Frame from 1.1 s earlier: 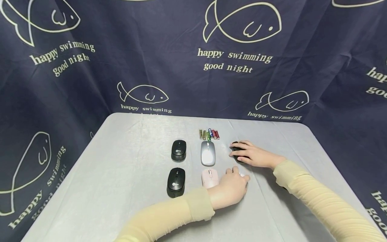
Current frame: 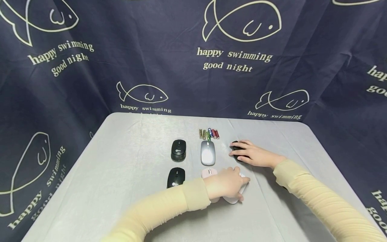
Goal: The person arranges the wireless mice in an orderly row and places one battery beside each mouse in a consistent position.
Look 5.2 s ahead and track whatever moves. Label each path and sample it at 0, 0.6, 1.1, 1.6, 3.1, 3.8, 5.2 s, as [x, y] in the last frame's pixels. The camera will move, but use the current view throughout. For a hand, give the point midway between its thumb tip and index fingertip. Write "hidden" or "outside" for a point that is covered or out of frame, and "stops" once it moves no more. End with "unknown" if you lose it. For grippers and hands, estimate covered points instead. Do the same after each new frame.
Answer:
white wireless mouse: [236, 192] [237, 191] [237, 191] [238, 192] [260, 190] [260, 190] [253, 188]
left hand: [250, 192] [245, 198] [243, 198] [244, 198] [266, 197] [266, 197] [245, 168]

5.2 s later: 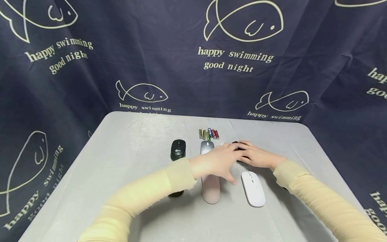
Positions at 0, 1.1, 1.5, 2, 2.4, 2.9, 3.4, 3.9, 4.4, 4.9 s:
gold battery: [200, 134] [200, 134] [200, 134] [200, 134] [201, 133] [201, 133] [199, 132] [195, 127] [192, 124] [184, 124]
left hand: [246, 169] [214, 133] [208, 130] [205, 132] [205, 133] [205, 134] [203, 134] [199, 129] [197, 126] [188, 126]

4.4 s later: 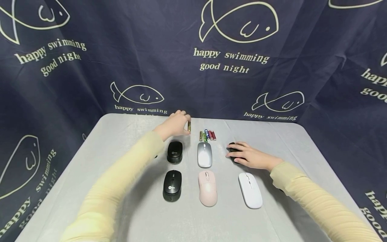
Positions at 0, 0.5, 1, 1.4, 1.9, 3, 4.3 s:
gold battery: [189, 126] [181, 126] [173, 131] [166, 137] [162, 144] [163, 149] [163, 150]
left hand: [193, 128] [185, 127] [177, 133] [170, 139] [165, 145] [166, 152] [169, 143]

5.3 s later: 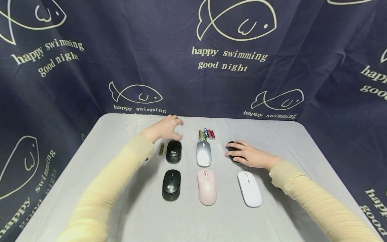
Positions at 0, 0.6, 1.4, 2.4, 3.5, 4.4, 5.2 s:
olive-gold battery: [200, 135] [200, 135] [200, 135] [201, 135] [197, 132] [191, 138] [192, 150]
left hand: [185, 131] [197, 129] [205, 133] [204, 136] [200, 133] [196, 141] [195, 152]

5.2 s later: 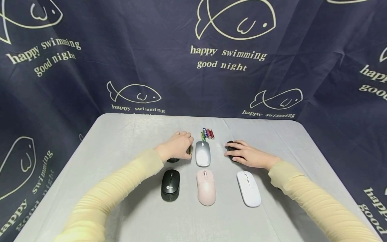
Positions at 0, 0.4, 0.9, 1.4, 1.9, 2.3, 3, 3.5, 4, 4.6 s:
left hand: [194, 152] [194, 154] [194, 154] [194, 154] [194, 150] [197, 143] [204, 134] [209, 132] [209, 136] [208, 137]

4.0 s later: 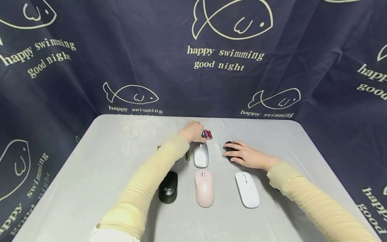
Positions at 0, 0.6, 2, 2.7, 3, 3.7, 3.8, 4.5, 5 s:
green battery: [203, 135] [203, 135] [203, 135] [202, 131] [203, 131] [212, 139] [214, 140] [219, 150] [220, 153]
left hand: [207, 136] [206, 137] [206, 138] [205, 135] [206, 135] [215, 143] [217, 144] [223, 153] [226, 156]

